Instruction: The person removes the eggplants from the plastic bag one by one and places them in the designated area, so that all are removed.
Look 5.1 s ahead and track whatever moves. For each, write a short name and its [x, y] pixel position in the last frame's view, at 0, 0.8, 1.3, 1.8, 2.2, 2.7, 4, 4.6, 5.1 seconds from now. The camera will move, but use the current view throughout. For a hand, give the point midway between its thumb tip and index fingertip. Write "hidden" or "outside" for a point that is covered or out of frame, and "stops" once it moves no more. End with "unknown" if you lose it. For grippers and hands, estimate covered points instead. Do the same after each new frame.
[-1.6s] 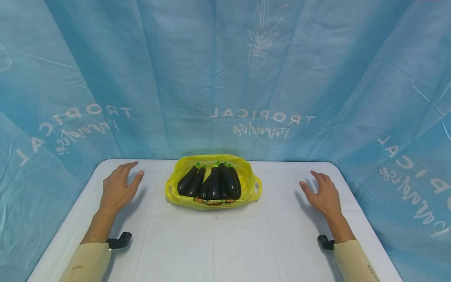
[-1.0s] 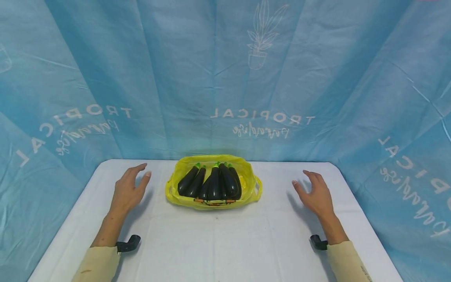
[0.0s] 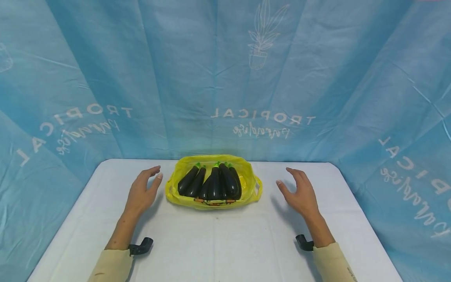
left hand: [156, 170] [171, 173] [172, 176] stops
right hand: [277, 175] [264, 176] [258, 176] [253, 175] [245, 175] [238, 174] [226, 174] [223, 174] [221, 174]

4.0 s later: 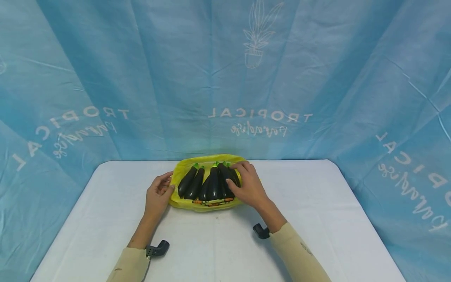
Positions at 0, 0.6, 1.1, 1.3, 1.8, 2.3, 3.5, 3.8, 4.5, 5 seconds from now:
dark purple eggplant with green stem: [228, 177] [228, 176] [227, 176] [227, 175] [227, 174] [230, 175] [235, 172] [238, 172] [250, 172] [257, 169]
right hand: [224, 173] [222, 174] [220, 173] [220, 173] [222, 175] [226, 174] [232, 173] [236, 173] [247, 172] [255, 170]

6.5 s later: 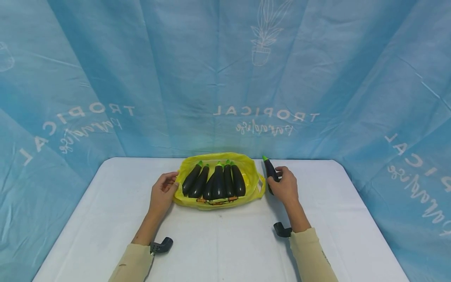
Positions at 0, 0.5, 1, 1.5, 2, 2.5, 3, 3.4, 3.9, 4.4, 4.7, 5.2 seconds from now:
right hand: [268, 172] [268, 176] [268, 177] [268, 178] [268, 178] [269, 178] [270, 176] [269, 171] [264, 170] [255, 171] [249, 173] [242, 173]

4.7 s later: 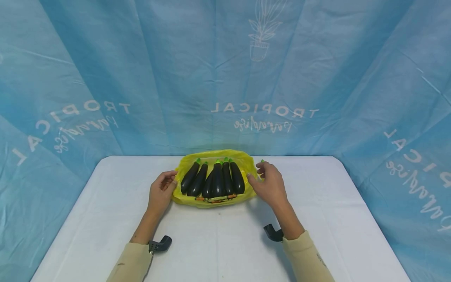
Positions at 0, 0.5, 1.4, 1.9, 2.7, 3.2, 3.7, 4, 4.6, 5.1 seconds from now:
right hand: [248, 171] [241, 171] [226, 173] [213, 176] [211, 179] [212, 177] [212, 178] [212, 176] [214, 175] [217, 176]

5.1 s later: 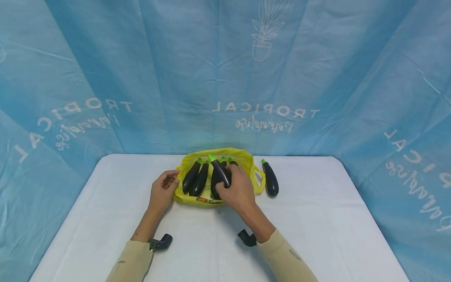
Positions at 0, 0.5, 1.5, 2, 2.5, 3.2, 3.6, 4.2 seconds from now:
dark purple eggplant with green stem: [222, 174] [227, 176] [241, 174] [254, 173] [265, 169] [276, 168] [279, 170] [281, 172]
right hand: [219, 175] [223, 177] [240, 176] [251, 176] [263, 172] [273, 169] [276, 169] [278, 170]

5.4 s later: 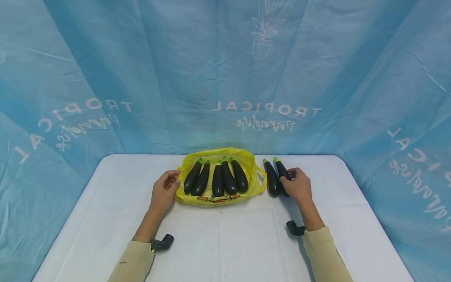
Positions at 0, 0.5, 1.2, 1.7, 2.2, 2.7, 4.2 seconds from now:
right hand: [281, 174] [281, 175] [282, 173] [281, 170] [276, 169] [269, 167] [244, 167]

